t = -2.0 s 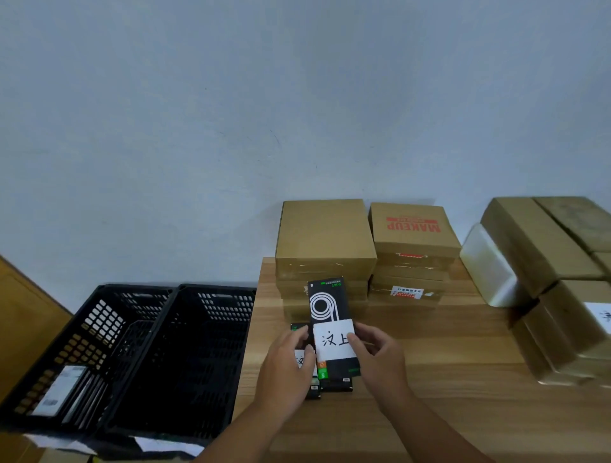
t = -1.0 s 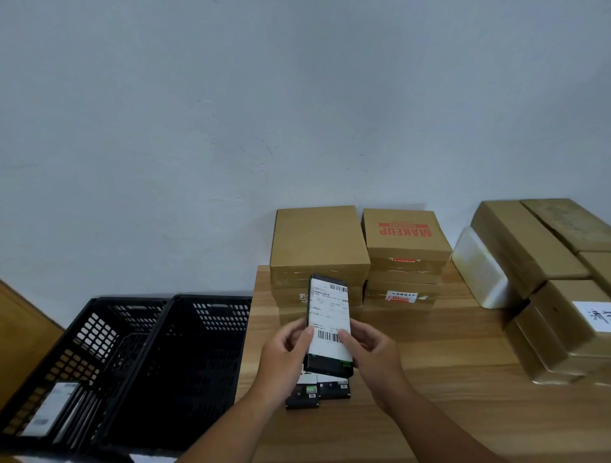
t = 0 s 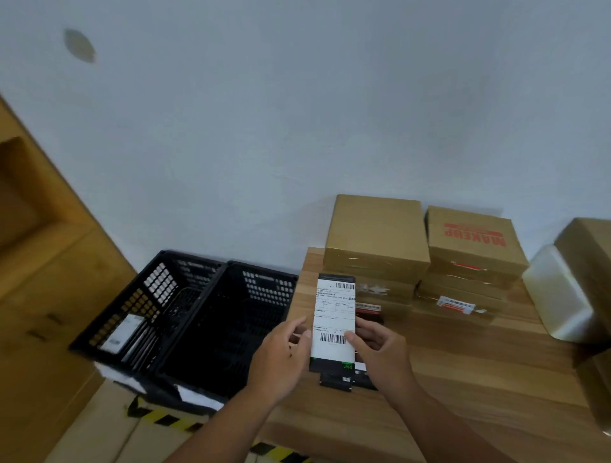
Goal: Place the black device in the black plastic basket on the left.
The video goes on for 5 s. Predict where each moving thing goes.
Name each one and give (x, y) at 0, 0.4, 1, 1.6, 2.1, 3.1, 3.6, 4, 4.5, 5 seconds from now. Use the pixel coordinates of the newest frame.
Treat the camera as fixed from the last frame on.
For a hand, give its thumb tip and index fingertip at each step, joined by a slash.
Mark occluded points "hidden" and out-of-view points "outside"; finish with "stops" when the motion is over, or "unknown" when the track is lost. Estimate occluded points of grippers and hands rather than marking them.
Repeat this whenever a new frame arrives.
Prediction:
slim black labeled package: (334, 324) (212, 334) (83, 325) (137, 325) (150, 352) (156, 356) stops
left hand: (302, 330)/(303, 315) (152, 351)/(157, 340) outside (60, 305)/(66, 301) (76, 305)/(82, 300) (85, 314)/(90, 308) (72, 296)/(80, 293) (83, 312)/(85, 308) (190, 376)/(202, 369) (298, 346)/(305, 339)
right hand: (343, 338)/(347, 319) (219, 342)/(223, 326) (89, 333)/(99, 325) (138, 331)/(150, 327) (154, 355)/(162, 353) (153, 362)/(165, 360) (146, 336)/(157, 335) (145, 334)/(168, 323) outside/(280, 452) (356, 406)/(377, 389)

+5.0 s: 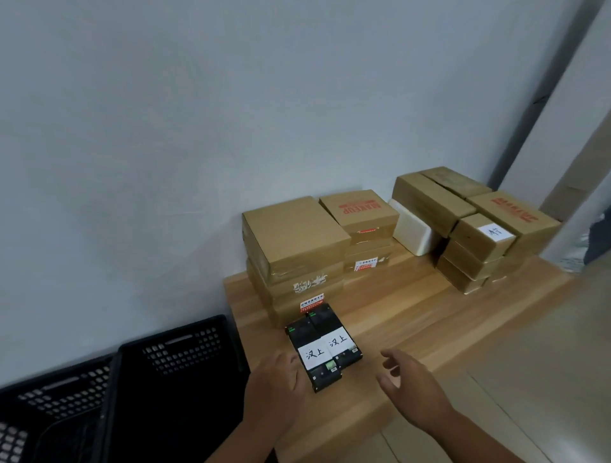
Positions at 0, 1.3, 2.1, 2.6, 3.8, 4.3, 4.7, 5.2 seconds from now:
slim black labeled package: (333, 336) (336, 337) (350, 315) (382, 309) (360, 320) (285, 379) outside outside
left hand: (302, 364)/(301, 355) (317, 352)/(300, 347) (322, 340)/(312, 328) (364, 328)/(352, 314) (344, 326)/(348, 326) (244, 398)/(249, 391) outside outside
right hand: (375, 374)/(378, 351) (341, 346)/(343, 345) (363, 329)/(360, 323) (388, 323)/(384, 312) (351, 331)/(341, 325) (292, 377)/(289, 365) outside outside

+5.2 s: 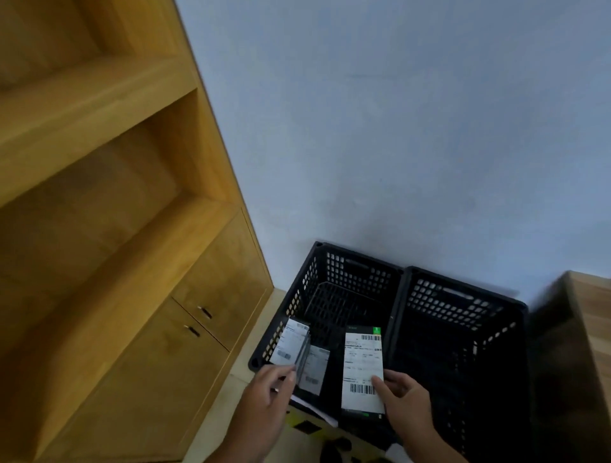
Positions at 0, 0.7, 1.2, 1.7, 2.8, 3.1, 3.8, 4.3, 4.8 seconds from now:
slim black labeled package: (363, 371) (315, 363) (314, 370) (316, 364) stops
left hand: (290, 365)/(298, 361) (267, 320)/(275, 317) (267, 318)/(275, 315) (292, 313)/(301, 313) outside outside outside outside outside
right hand: (370, 380)/(377, 376) (320, 367)/(329, 368) (318, 382)/(318, 382) (342, 362)/(349, 356) outside outside outside outside outside

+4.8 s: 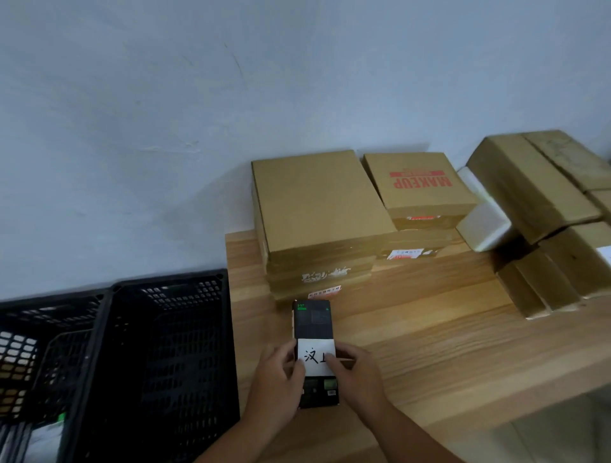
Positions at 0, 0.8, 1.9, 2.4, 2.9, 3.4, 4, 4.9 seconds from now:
slim black labeled package: (315, 353) (358, 347) (357, 385) (302, 435) outside outside outside (10, 459)
left hand: (299, 357)/(302, 337) (348, 351)/(333, 327) (329, 375)/(333, 361) (268, 456)/(274, 425) outside outside outside outside
right hand: (330, 357)/(326, 347) (373, 352)/(379, 329) (367, 392)/(372, 356) (313, 421)/(313, 393) outside outside outside/(0, 446) outside/(48, 453)

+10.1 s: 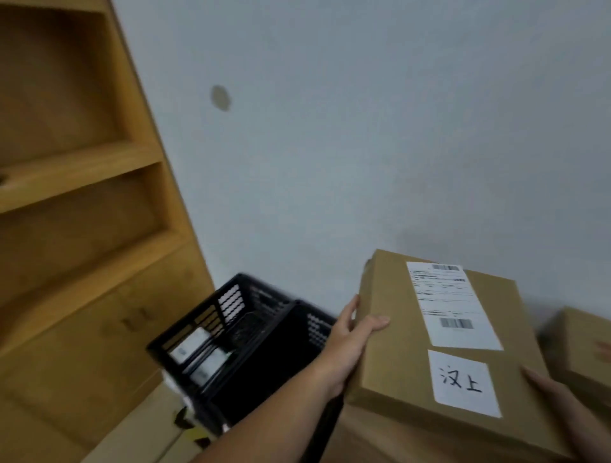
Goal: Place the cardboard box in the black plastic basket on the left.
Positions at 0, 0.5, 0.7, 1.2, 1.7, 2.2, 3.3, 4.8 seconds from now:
flat square cardboard box: (453, 348) (276, 315) (212, 298) (204, 270) (229, 293) (232, 305) (239, 316) (204, 275)
left hand: (391, 322)/(364, 296) (205, 301)/(212, 293) (154, 285)/(164, 276) (169, 270)/(175, 260) (208, 292)/(210, 284) (217, 307)/(219, 298) (225, 319)/(226, 310) (212, 290)/(225, 280)
right hand: (586, 361)/(568, 363) (292, 320)/(301, 326) (238, 307)/(248, 312) (224, 280)/(233, 282) (242, 307)/(251, 308) (245, 318)/(254, 322) (251, 333)/(263, 336) (229, 315)/(252, 307)

